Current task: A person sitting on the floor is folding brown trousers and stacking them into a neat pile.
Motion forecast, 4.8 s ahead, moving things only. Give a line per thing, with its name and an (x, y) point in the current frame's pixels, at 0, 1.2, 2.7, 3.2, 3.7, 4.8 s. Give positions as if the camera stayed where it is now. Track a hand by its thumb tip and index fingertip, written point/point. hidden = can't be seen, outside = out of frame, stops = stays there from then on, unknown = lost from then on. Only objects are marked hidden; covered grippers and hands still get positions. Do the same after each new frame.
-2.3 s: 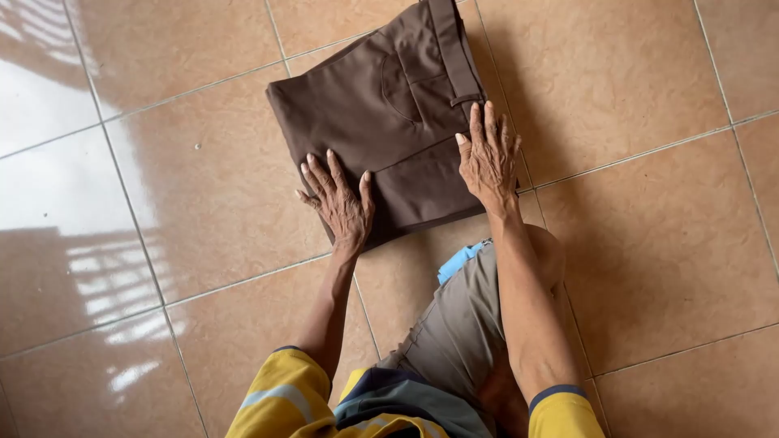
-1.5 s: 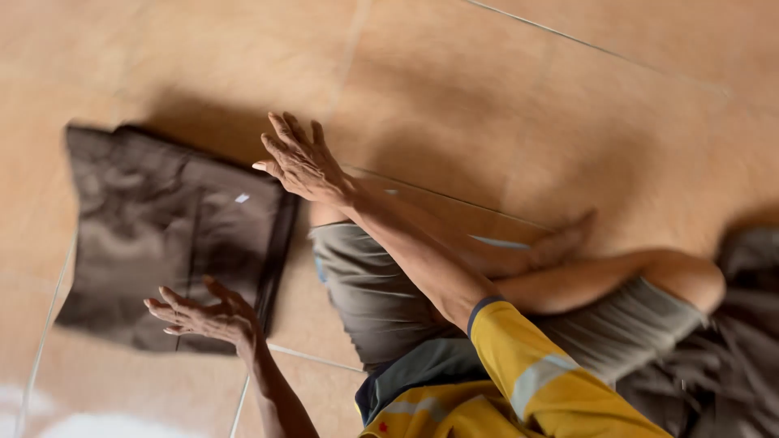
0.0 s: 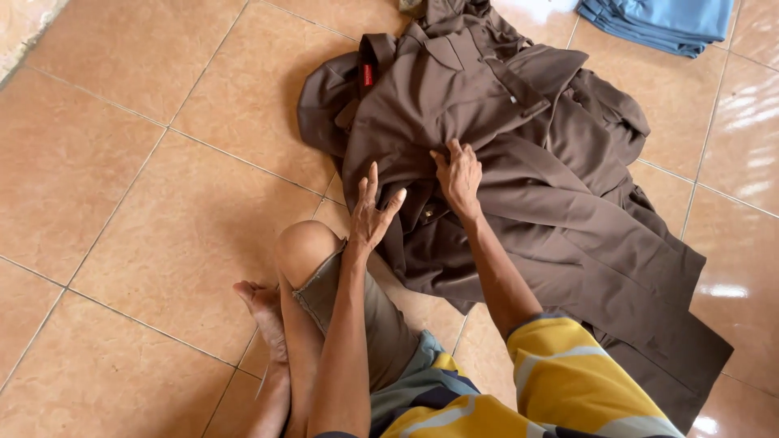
brown trousers: (469, 122) (296, 181) (62, 387) (146, 406) (161, 379) (141, 393)
left hand: (405, 191)/(373, 160) (220, 206)/(205, 216) outside outside (220, 390)/(208, 396) (139, 390)/(98, 399)
right hand: (432, 153)/(446, 150) (326, 265)/(339, 222) (93, 357)/(81, 349) outside (224, 326)/(181, 323) (193, 349)/(193, 335)

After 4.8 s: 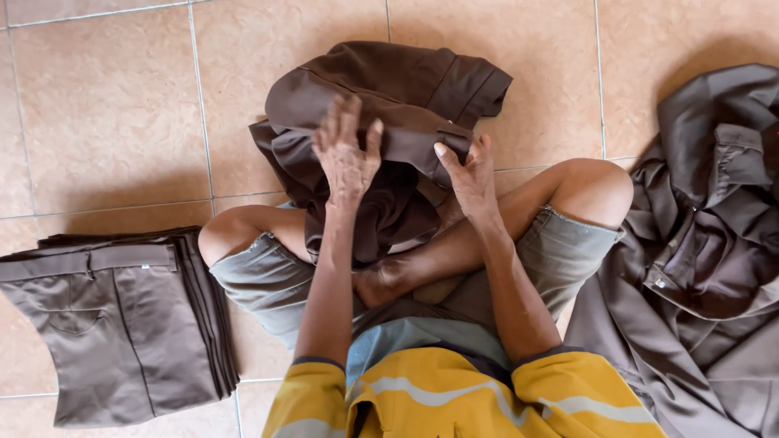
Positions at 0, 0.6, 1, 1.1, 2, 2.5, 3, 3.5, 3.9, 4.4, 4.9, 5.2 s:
brown trousers: (377, 128) (359, 129) (362, 130) (361, 132) (355, 140) (385, 135) (361, 138) (331, 150) (293, 134) (307, 137) (359, 107) (370, 99)
left hand: (378, 123)/(357, 96) (416, 185)/(411, 140) (408, 168)/(406, 145) (380, 142)/(380, 133) (415, 104)/(410, 103) (360, 89)/(358, 79) (401, 132)/(401, 119) (348, 107)/(336, 91) (196, 136)/(197, 144) (191, 143)/(196, 150) (201, 156)/(205, 164) (201, 163)/(207, 175)
right hand: (436, 147)/(442, 137) (418, 175)/(418, 167) (415, 170)/(405, 151) (423, 156)/(412, 129) (438, 173)/(486, 140) (476, 186)/(475, 172) (432, 179)/(438, 158) (362, 143)/(387, 106) (383, 188)/(367, 156) (363, 206)/(353, 189) (489, 133)/(491, 132) (454, 119)/(459, 89)

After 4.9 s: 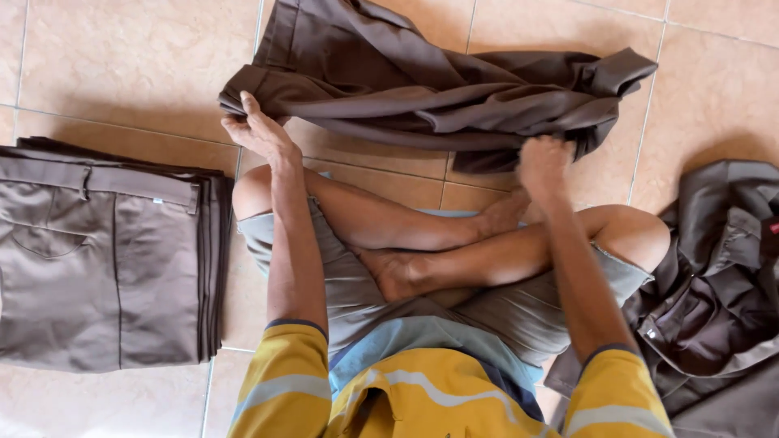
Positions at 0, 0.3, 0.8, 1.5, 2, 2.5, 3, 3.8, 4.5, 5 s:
brown trousers: (420, 95) (437, 91) (426, 95) (433, 83) (424, 89) (438, 92) (445, 98) (427, 96) (425, 99) (432, 87)
left hand: (241, 97)/(238, 107) (240, 104)/(240, 119) (234, 110)/(235, 121) (239, 103)/(243, 122) (240, 104)/(242, 114) (260, 104)/(258, 113) (257, 106)/(260, 114) (243, 105)/(246, 111) (237, 103)/(244, 99) (234, 102)/(242, 103)
right hand: (532, 156)/(533, 156) (509, 134)/(524, 107) (516, 164)/(517, 171) (652, 111)/(659, 92) (461, 159)/(473, 144) (565, 72)/(569, 44) (536, 104)/(534, 101) (476, 158)/(474, 148) (453, 180)/(457, 167) (536, 160)/(537, 147)

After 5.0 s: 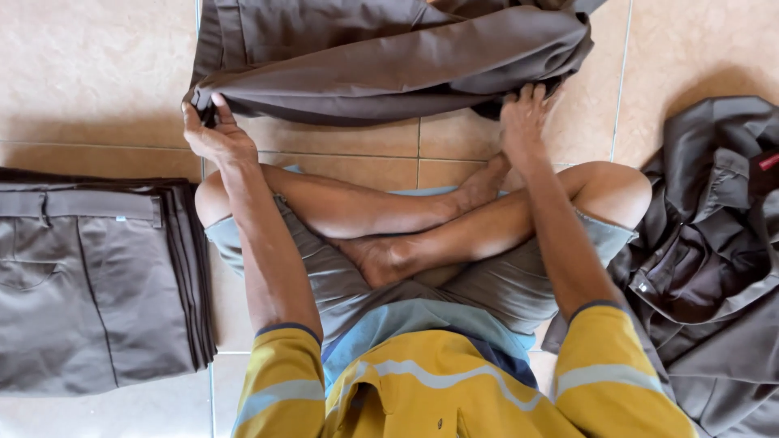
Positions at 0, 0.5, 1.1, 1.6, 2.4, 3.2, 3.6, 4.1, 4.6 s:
brown trousers: (389, 58) (390, 50) (385, 50) (386, 40) (364, 67) (341, 68) (346, 60) outside (368, 50)
left hand: (181, 101)/(191, 101) (179, 97)/(188, 97) (179, 101)/(191, 99) (177, 101)/(186, 99) (414, 82)/(422, 35) (279, 56)/(282, 36) outside (258, 59)/(265, 47) (289, 135)/(288, 127)
right hand: (509, 122)/(509, 109) (396, 120)/(412, 91) (457, 123)/(456, 117) (495, 52)/(490, 40) (459, 53)/(444, 38) (450, 51)/(443, 37) (456, 46)/(450, 15) (524, 45)/(510, 28) (441, 132)/(440, 130)

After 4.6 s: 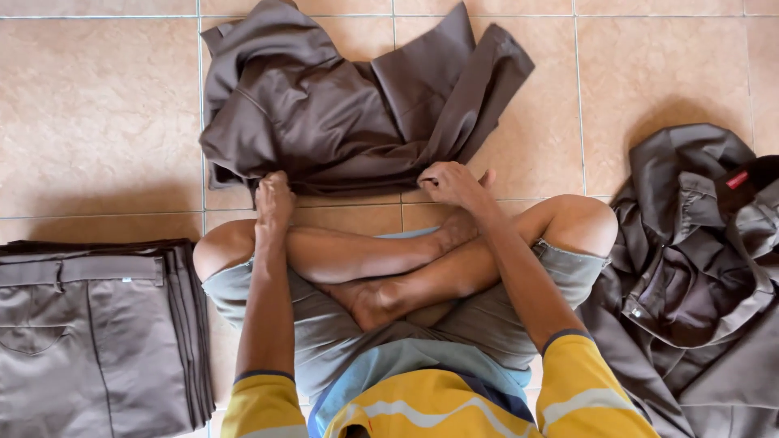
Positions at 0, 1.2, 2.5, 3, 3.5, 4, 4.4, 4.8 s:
brown trousers: (353, 116) (310, 131) (303, 136) (292, 133) (291, 139) (280, 141) (298, 142) (322, 140)
left hand: (287, 193)/(286, 186) (301, 177)/(256, 152) (333, 191)/(302, 191) (323, 203)/(283, 199) (307, 204)/(279, 195) (286, 149)/(278, 151) (399, 223)/(402, 192) (372, 210)/(366, 202)
right hand: (424, 180)/(423, 178) (472, 141)/(500, 132) (430, 166)/(447, 153) (460, 112)/(457, 122) (476, 129)/(506, 97) (438, 129)/(442, 127) (464, 106)/(457, 129) (525, 114)/(525, 92)

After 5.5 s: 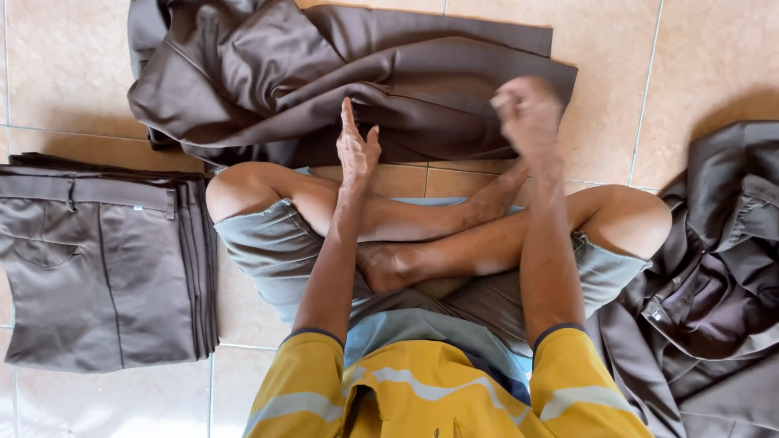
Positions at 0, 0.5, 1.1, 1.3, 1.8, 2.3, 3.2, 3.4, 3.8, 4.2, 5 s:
brown trousers: (341, 85) (336, 82) (332, 51) (329, 53) (342, 67) (341, 69) (339, 82) (337, 86) (346, 91) (346, 86) (374, 94)
left hand: (374, 129)/(347, 98) (382, 138)/(359, 105) outside (201, 16)/outside (317, 142)/(327, 131) (325, 159)/(329, 145) (330, 161)/(338, 151) (350, 159)/(341, 143) (346, 141)/(304, 102) (347, 148)/(305, 109) (398, 147)/(406, 158)
right hand: (505, 100)/(506, 95) (503, 102)/(498, 110) outside outside (507, 120)/(506, 126) (545, 107)/(550, 119) (538, 115)/(558, 119) (543, 117)/(551, 123) (555, 110)/(565, 125) (550, 120)/(560, 128) (556, 103)/(568, 119)

